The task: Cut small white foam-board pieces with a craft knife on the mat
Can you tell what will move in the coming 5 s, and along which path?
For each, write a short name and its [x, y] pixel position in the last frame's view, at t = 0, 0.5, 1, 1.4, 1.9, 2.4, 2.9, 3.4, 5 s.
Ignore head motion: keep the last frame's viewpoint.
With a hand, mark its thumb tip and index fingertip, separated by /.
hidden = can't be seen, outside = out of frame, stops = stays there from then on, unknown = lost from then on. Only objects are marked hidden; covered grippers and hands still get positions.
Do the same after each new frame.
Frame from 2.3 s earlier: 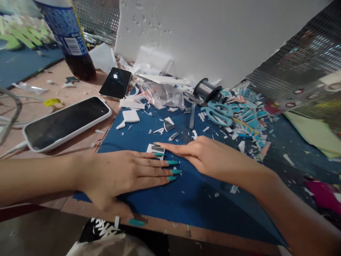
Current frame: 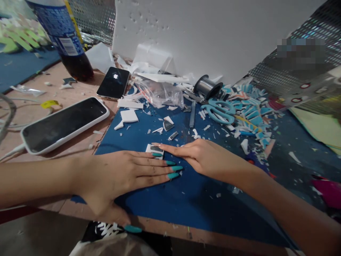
green craft knife: [159, 146] [161, 147] [182, 152] [164, 146] [160, 147] [165, 147] [166, 149] [162, 151] [162, 150]
right hand: [188, 153]/[158, 146] [190, 154]/[161, 146] [204, 160]/[181, 152] [189, 156]/[164, 146] [185, 154]/[158, 145] [190, 154]/[165, 145] [189, 158]/[165, 149] [182, 158]/[160, 149] [189, 157]/[161, 149]

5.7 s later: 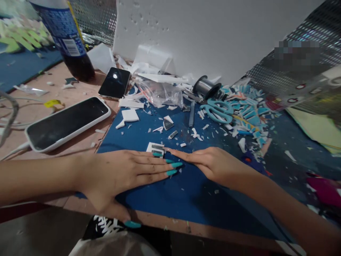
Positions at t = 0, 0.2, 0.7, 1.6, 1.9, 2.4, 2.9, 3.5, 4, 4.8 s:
white foam-board piece with window cut-outs: [156, 149] [155, 149] [151, 154] [154, 148] [155, 146] [156, 150] [156, 152] [140, 144] hidden hidden
green craft knife: [179, 153] [184, 155] [219, 120] [174, 135] [174, 135] [172, 137] [170, 145] [174, 139] [170, 143] [167, 142]
small grey-faced foam cut-out: hidden hidden [156, 148] [161, 139] [162, 139] [164, 143] [164, 148] [162, 144] [158, 150] [180, 139]
left hand: [130, 218]/[173, 177] [132, 218]/[173, 178] [147, 167]/[164, 130] [155, 155]/[155, 133] [154, 152]/[154, 137] [155, 155]/[155, 139] [157, 159]/[150, 151] [140, 134]/[142, 136] [151, 147]/[146, 162] [150, 146]/[146, 160]

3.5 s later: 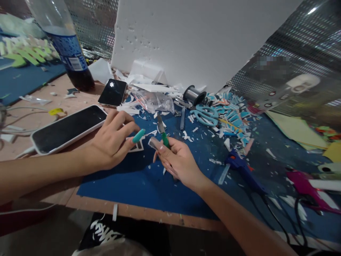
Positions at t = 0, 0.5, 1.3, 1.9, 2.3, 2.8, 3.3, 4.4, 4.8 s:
white foam-board piece with window cut-outs: [136, 145] hidden hidden [138, 145] [137, 145] [137, 145] [139, 146] [143, 154] [143, 154]
green craft knife: [165, 139] [162, 142] [159, 142] [192, 121] [180, 130] [178, 137] [185, 138] [168, 155] [180, 142]
small grey-faced foam cut-out: [155, 144] [152, 149] [170, 138] [182, 131] [173, 140] [172, 141] stops
left hand: [137, 135]/[138, 137] [145, 146]/[142, 159] [145, 146]/[142, 158] [136, 132]/[129, 136] [145, 155]/[141, 131] [145, 151]/[138, 129] [143, 151]/[139, 133] [143, 142]/[141, 145] [140, 138]/[141, 123]
right hand: [157, 143]/[157, 154] [150, 147]/[157, 154] [149, 147]/[155, 155] [184, 123]/[193, 139] [173, 131]/[184, 143] [168, 136]/[179, 142] [174, 151]/[180, 142] [158, 156]/[163, 166] [172, 145]/[177, 155]

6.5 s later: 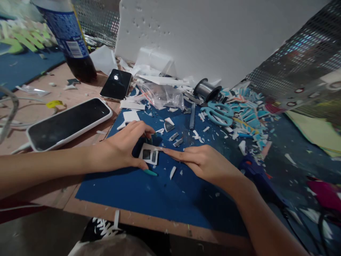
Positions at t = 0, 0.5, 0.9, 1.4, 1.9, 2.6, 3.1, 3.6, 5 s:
left hand: [151, 166]/[152, 136] [151, 165]/[152, 136] [150, 165]/[152, 137] [150, 166]/[152, 137] [150, 166]/[153, 138] [150, 165]/[152, 137] [150, 164]/[154, 138] [148, 165]/[158, 131] [149, 163]/[156, 133]
right hand: [184, 157]/[163, 151] [185, 156]/[163, 151] [184, 156]/[163, 152] [184, 157]/[164, 153] [184, 156]/[163, 151] [184, 156]/[164, 152] [186, 157]/[163, 152] [187, 156]/[161, 150] [193, 154]/[165, 151]

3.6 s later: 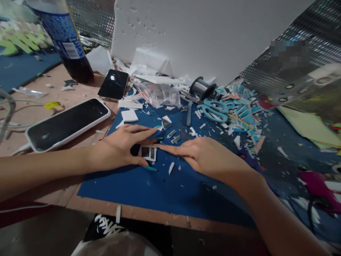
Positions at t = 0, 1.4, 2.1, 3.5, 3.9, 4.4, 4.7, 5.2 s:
white foam-board piece with window cut-outs: [148, 152] [148, 152] [148, 152] [149, 152] [149, 152] [148, 152] [147, 147] [146, 143]
green craft knife: [162, 147] [166, 148] [165, 159] [161, 159] [161, 159] [171, 162] [199, 150] [174, 146]
left hand: [147, 162]/[157, 129] [148, 160]/[154, 131] [148, 164]/[157, 129] [149, 163]/[157, 129] [148, 159]/[158, 131] [147, 161]/[157, 132] [148, 158]/[156, 120] [150, 158]/[148, 115]
right hand: [185, 152]/[160, 147] [190, 150]/[163, 148] [186, 165]/[161, 158] [182, 164]/[156, 157] [184, 163]/[157, 157] [195, 165]/[169, 158] [183, 153]/[179, 124] [163, 153]/[163, 120]

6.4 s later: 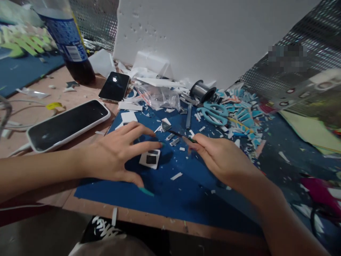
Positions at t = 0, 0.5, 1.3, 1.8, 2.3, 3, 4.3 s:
green craft knife: [189, 139] [173, 156] [171, 156] [169, 153] [168, 154] [169, 156] [188, 155]
left hand: [144, 188]/[161, 147] [140, 210]/[167, 161] stops
right hand: [194, 144]/[193, 150] [177, 155]/[179, 157] [175, 156]/[177, 158] [175, 152]/[177, 155] [177, 153]/[176, 155] [178, 155]/[176, 155] [192, 161]/[196, 162]

